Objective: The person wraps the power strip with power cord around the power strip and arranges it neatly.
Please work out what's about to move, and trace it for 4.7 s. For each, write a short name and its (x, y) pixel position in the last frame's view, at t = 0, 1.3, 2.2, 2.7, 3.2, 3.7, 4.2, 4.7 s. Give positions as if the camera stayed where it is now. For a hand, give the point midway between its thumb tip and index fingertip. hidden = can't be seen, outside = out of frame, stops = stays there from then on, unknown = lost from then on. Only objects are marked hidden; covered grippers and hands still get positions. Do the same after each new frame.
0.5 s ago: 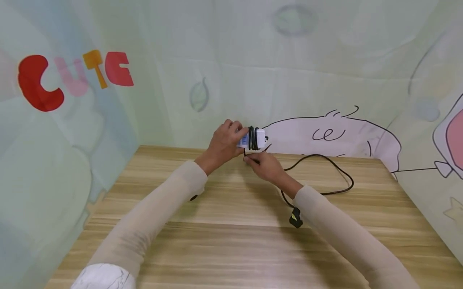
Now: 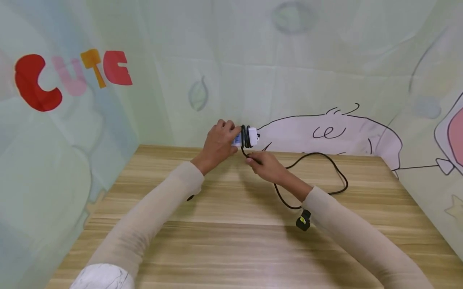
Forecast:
white power strip with black cord: (238, 136) (230, 138) (244, 150) (247, 147) (248, 138) (244, 134) (236, 132) (237, 133)
left hand: (229, 138) (222, 139) (236, 150) (240, 147) (241, 140) (235, 136) (227, 134) (227, 136)
right hand: (239, 163) (233, 156) (255, 122) (251, 131) (247, 150) (242, 151) (244, 158) (250, 160)

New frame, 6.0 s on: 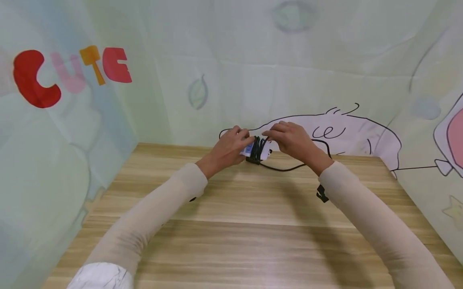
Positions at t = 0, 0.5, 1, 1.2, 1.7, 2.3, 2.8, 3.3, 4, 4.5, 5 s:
right hand: (257, 137) (260, 130) (260, 139) (258, 148) (252, 161) (249, 174) (254, 157) (255, 143) (255, 135) (256, 134) (259, 144)

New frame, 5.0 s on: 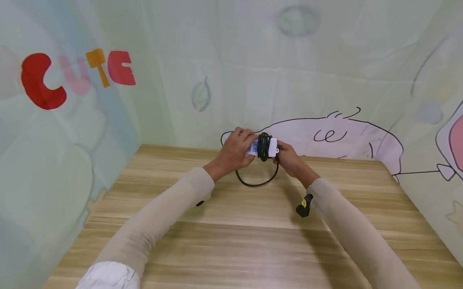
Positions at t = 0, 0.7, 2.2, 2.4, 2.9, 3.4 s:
white power strip with black cord: (257, 146) (254, 138) (243, 135) (243, 139) (247, 153) (256, 161)
left hand: (249, 145) (245, 138) (233, 137) (233, 140) (237, 152) (245, 159)
right hand: (261, 147) (253, 156) (246, 164) (247, 161) (251, 155) (255, 148)

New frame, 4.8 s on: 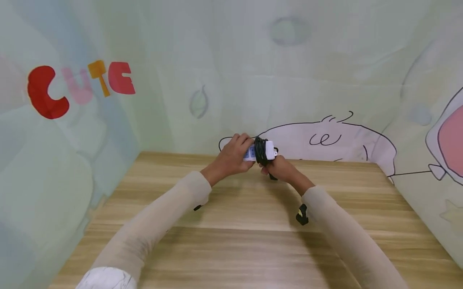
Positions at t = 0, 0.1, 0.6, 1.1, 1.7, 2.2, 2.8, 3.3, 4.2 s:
white power strip with black cord: hidden (253, 150) (250, 151) (249, 157) (250, 161) stops

